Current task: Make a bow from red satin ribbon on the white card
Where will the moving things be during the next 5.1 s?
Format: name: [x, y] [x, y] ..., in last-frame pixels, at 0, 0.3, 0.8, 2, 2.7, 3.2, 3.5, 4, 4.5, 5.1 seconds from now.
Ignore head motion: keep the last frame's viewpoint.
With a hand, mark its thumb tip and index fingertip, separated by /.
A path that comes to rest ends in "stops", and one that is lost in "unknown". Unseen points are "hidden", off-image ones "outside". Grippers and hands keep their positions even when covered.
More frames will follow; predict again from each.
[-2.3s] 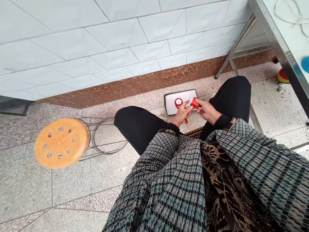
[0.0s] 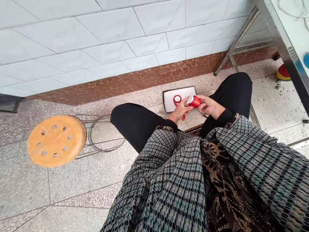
red satin ribbon spool: [195, 101] [192, 100] [195, 101] [194, 97] [182, 82] [187, 84] [187, 87] [187, 89] [189, 84] [188, 90]
left hand: [196, 107]/[193, 96] [194, 104]/[191, 96] [196, 106]/[193, 95] [195, 102]/[190, 94] [184, 86]/[181, 83] [188, 89]/[183, 94] [189, 92]/[185, 85] [188, 94]/[185, 87] [188, 91]/[184, 94] [189, 95]/[185, 85]
right hand: [195, 97]/[195, 98] [194, 96]/[194, 97] [196, 97]/[196, 98] [195, 93]/[196, 93] [181, 78]/[186, 82] [190, 80]/[191, 80] [189, 83]/[190, 82] [187, 85]/[189, 84] [191, 81]/[192, 82] [189, 86]/[190, 86]

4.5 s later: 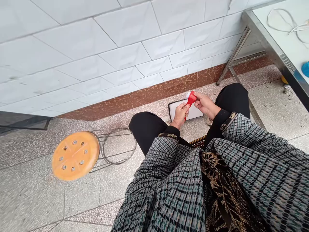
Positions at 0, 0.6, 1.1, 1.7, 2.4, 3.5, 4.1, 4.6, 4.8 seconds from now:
left hand: [191, 103]/[188, 106] [192, 107]/[188, 98] [191, 103]/[188, 104] [192, 108]/[189, 98] [192, 106]/[187, 108] [189, 106]/[189, 103] [191, 105]/[188, 110] [191, 106]/[183, 111] [191, 106]/[187, 106]
right hand: [193, 94]/[194, 95] [192, 99]/[192, 99] [194, 94]/[195, 96] [192, 99]/[193, 99] [196, 94]/[196, 94] [188, 98]/[191, 101] [196, 95]/[198, 95] stops

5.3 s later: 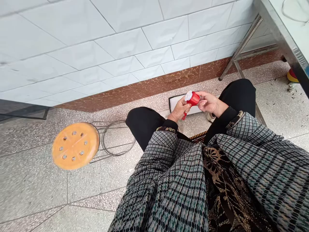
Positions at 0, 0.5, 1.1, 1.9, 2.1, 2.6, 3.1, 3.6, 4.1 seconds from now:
red satin ribbon spool: [193, 98] [197, 91] [195, 97] [199, 92] [198, 93] [194, 96] [194, 97] [196, 85] [182, 49]
left hand: [192, 104]/[192, 98] [194, 100]/[191, 102] [195, 103]/[193, 91] [196, 101]/[193, 101] [194, 100]/[191, 103] [193, 101]/[191, 94] [192, 102]/[192, 100] [192, 94]/[184, 94] [178, 58]/[173, 60]
right hand: [194, 93]/[195, 94] [199, 88]/[202, 90] [196, 92]/[198, 93] [201, 87]/[203, 89] [200, 88]/[202, 90] [195, 91]/[196, 93] [195, 91]/[197, 93] [198, 77]/[200, 79] [185, 43]/[186, 39]

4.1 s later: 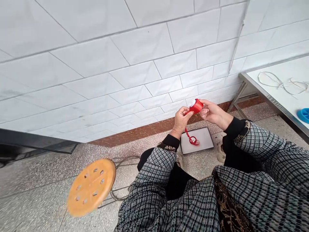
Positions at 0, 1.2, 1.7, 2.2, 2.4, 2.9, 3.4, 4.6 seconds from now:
red satin ribbon spool: [196, 106] [196, 126] [198, 131] [200, 136] [200, 133] [204, 115] [204, 115] [201, 107]
right hand: [198, 102]/[198, 102] [200, 127]/[191, 123] [199, 129]/[191, 127] [202, 138]/[197, 132] [201, 134]/[198, 129] [206, 110]/[197, 110] [206, 110]/[196, 109] [201, 102]/[201, 103]

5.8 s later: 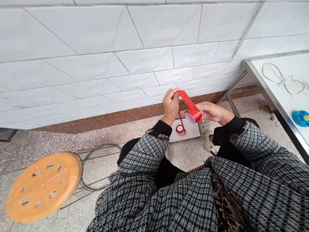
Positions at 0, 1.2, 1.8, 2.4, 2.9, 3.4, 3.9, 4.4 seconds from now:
red satin ribbon spool: [194, 115] [196, 98] [194, 97] [194, 96] [188, 108] [193, 126] [194, 104] [192, 101]
left hand: [179, 90]/[182, 92] [190, 100]/[190, 105] [194, 101]/[194, 104] [187, 94]/[189, 106] [183, 101]/[184, 110] unknown
right hand: [195, 106]/[194, 113] [198, 90]/[196, 95] [195, 98]/[198, 94] [193, 104]/[197, 94] [198, 102]/[193, 94] [200, 123]/[198, 127] [195, 98]/[200, 104] [190, 94]/[197, 103]

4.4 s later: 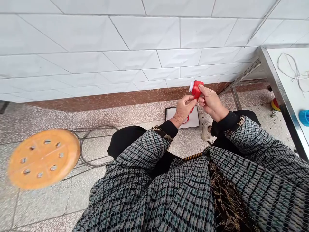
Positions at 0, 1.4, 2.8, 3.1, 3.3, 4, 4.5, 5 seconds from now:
red satin ribbon spool: [196, 89] [195, 92] [200, 91] [197, 94] [196, 97] [200, 92] [196, 99] [198, 95]
left hand: [198, 100]/[196, 100] [196, 99]/[193, 104] [197, 100]/[194, 105] [197, 102]/[194, 107] [198, 102]/[193, 95] [198, 100]/[197, 98] [199, 106]/[195, 94] [198, 101]/[196, 97]
right hand: [195, 81]/[201, 92] [197, 88]/[197, 88] [198, 89]/[202, 92] [198, 91]/[201, 91] [197, 93]/[199, 92] [200, 91]/[203, 94] [198, 95]/[200, 95] [199, 91]/[201, 93]

